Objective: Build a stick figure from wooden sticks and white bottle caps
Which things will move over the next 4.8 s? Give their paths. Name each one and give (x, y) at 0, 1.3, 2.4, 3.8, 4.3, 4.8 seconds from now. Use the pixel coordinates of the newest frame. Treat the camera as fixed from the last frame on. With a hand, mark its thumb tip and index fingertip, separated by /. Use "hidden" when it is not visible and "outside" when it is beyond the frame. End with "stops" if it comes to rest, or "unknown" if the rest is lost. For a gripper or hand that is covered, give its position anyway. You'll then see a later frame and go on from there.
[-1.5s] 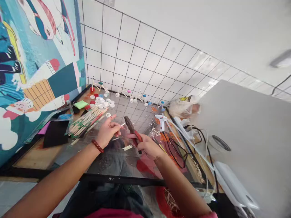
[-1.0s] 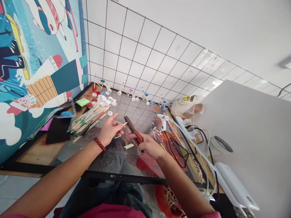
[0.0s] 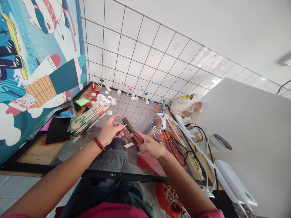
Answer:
right hand: (141, 151)/(128, 137) (141, 150)/(130, 137) (141, 150)/(131, 139) (140, 151)/(130, 139) (136, 146)/(131, 139) (137, 139)/(136, 131)

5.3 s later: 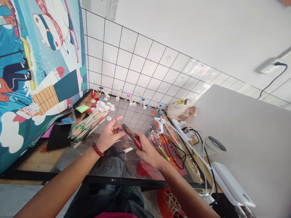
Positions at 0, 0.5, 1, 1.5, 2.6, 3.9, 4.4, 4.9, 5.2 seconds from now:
red-handled pliers: (132, 136) (131, 138) (132, 139) (131, 140) (129, 134) (136, 123) (141, 138) (140, 142) (138, 139)
short wooden stick: hidden hidden (124, 131) hidden hidden (122, 121) (122, 125) (125, 129) (128, 133)
left hand: (128, 132)/(123, 117) (124, 130)/(119, 117) (125, 131)/(119, 118) (125, 132)/(118, 119) (126, 132)/(117, 114) (124, 119)/(114, 111) (125, 127)/(116, 115) (127, 131)/(120, 117) (130, 134)/(122, 121)
right hand: (136, 150)/(131, 134) (140, 156)/(127, 145) (140, 156)/(129, 144) (137, 157)/(130, 148) (132, 146)/(130, 143) (135, 130)/(138, 130) (139, 144)/(148, 140) (140, 147)/(146, 146) (137, 140)/(139, 136)

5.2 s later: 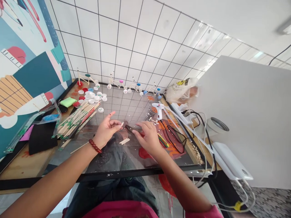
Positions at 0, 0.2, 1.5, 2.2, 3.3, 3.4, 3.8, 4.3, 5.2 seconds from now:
short wooden stick: (122, 125) (122, 125) (126, 128) (127, 129) (119, 134) stops
left hand: (123, 126)/(115, 112) (124, 127)/(115, 113) (125, 127)/(117, 112) (126, 128)/(119, 112) (116, 134)/(120, 118) (116, 135)/(120, 118) (119, 134)/(118, 116) (121, 128)/(118, 112) (104, 131)/(109, 120)
right hand: (133, 131)/(134, 127) (127, 125)/(124, 124) (131, 126)/(127, 127) (131, 128)/(131, 135) (130, 129)/(127, 129) (130, 130)/(127, 130) (129, 130)/(126, 131) (133, 126)/(131, 122) (132, 134)/(132, 128)

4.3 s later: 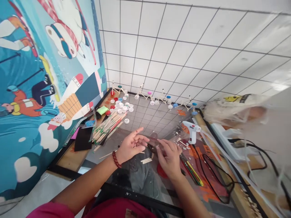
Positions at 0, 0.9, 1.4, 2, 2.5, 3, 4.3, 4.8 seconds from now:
small bunch of short wooden sticks: (146, 160) (146, 160) (146, 160) (146, 160) (146, 160) (141, 155) stops
left hand: (146, 148)/(144, 129) (128, 143)/(134, 133) (129, 142)/(135, 128) (131, 144)/(135, 127) (133, 147)/(137, 130) (135, 153)/(140, 136) (136, 153)/(143, 140) (137, 149)/(144, 135)
right hand: (158, 146)/(156, 141) (156, 154)/(157, 146) (155, 159)/(153, 159) (153, 149)/(150, 149) (150, 153)/(146, 151) (150, 156)/(145, 149) (149, 160)/(147, 157) (151, 155)/(147, 153)

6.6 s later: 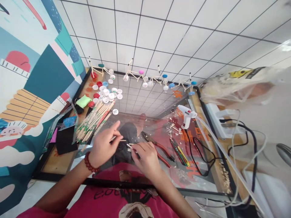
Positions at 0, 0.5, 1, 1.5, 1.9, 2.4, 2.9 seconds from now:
short wooden stick: (123, 140) (136, 138) (136, 138) (136, 138) (136, 138) (136, 138) hidden
white bottle cap with dark print: (115, 112) (116, 112) (116, 126) stops
white bottle cap: hidden hidden hidden hidden hidden (110, 93) (141, 141)
left hand: (120, 134)/(122, 121) (115, 114)/(119, 102) (116, 128)/(119, 112) (111, 98)/(108, 82) (111, 97)/(112, 81) (113, 96)/(113, 81) (141, 143)/(138, 117)
right hand: (134, 148)/(132, 151) (141, 138)/(141, 136) (143, 140)/(145, 144) (139, 144)/(142, 148) (139, 143)/(141, 148) (136, 143)/(141, 147) (141, 142)/(141, 142)

